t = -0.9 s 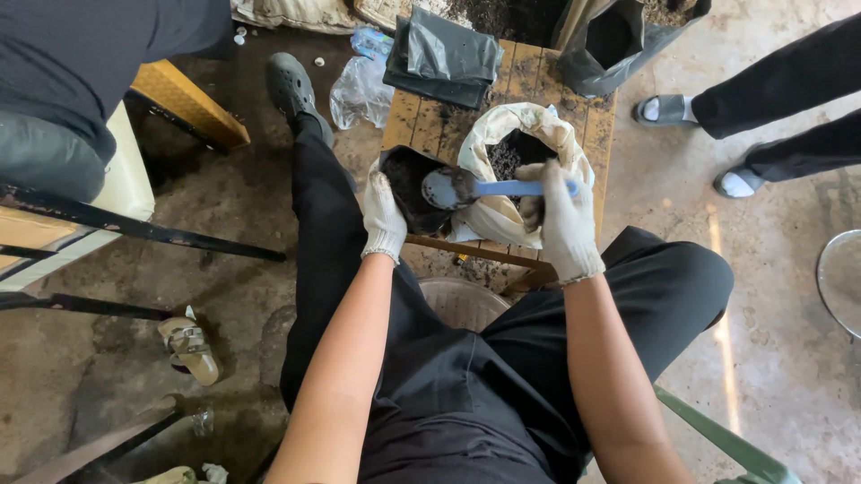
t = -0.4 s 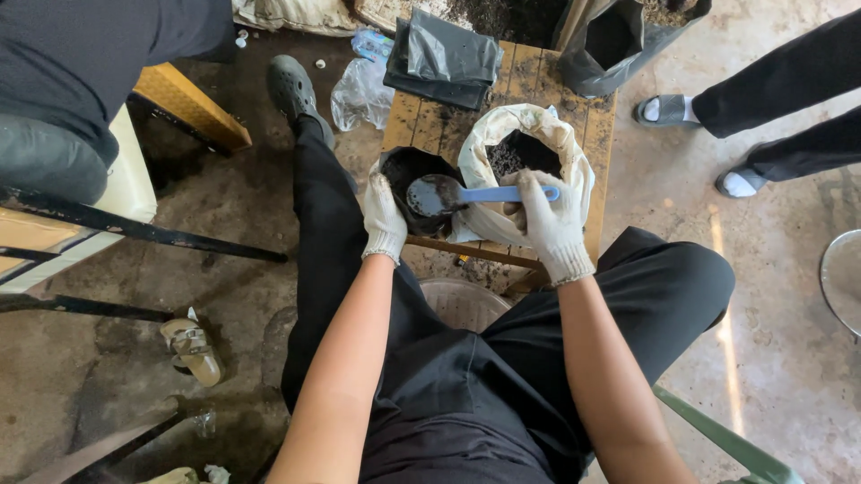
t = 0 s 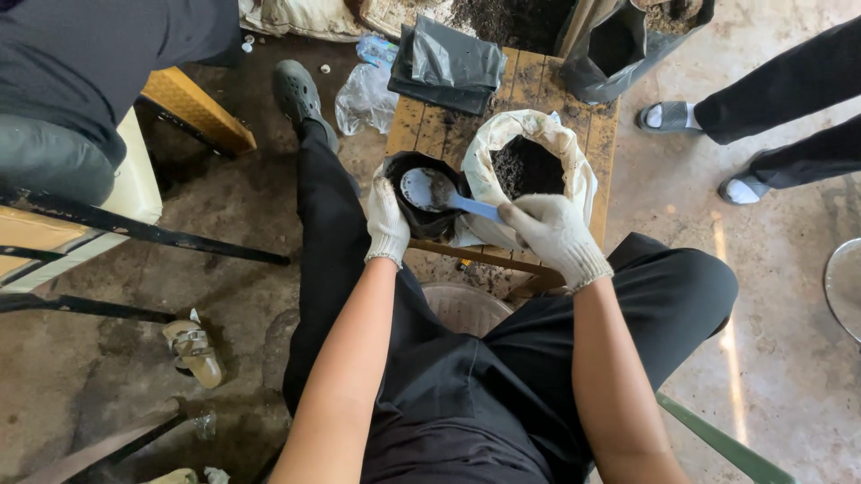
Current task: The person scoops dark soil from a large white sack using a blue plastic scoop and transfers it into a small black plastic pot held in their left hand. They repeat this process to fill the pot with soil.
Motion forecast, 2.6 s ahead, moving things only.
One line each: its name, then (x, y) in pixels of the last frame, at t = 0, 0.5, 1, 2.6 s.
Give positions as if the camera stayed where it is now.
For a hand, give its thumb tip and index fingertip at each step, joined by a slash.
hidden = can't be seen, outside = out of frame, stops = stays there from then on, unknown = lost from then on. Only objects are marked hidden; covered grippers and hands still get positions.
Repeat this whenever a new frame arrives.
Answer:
blue plastic scoop: (455, 200) (454, 208) (445, 202) (462, 157)
left hand: (405, 187)/(391, 168) (389, 187)/(376, 172) (386, 188)/(387, 162) (370, 177)/(383, 153)
right hand: (504, 204)/(505, 220) (509, 216)/(507, 235) (499, 221)/(504, 242) (509, 195)/(503, 227)

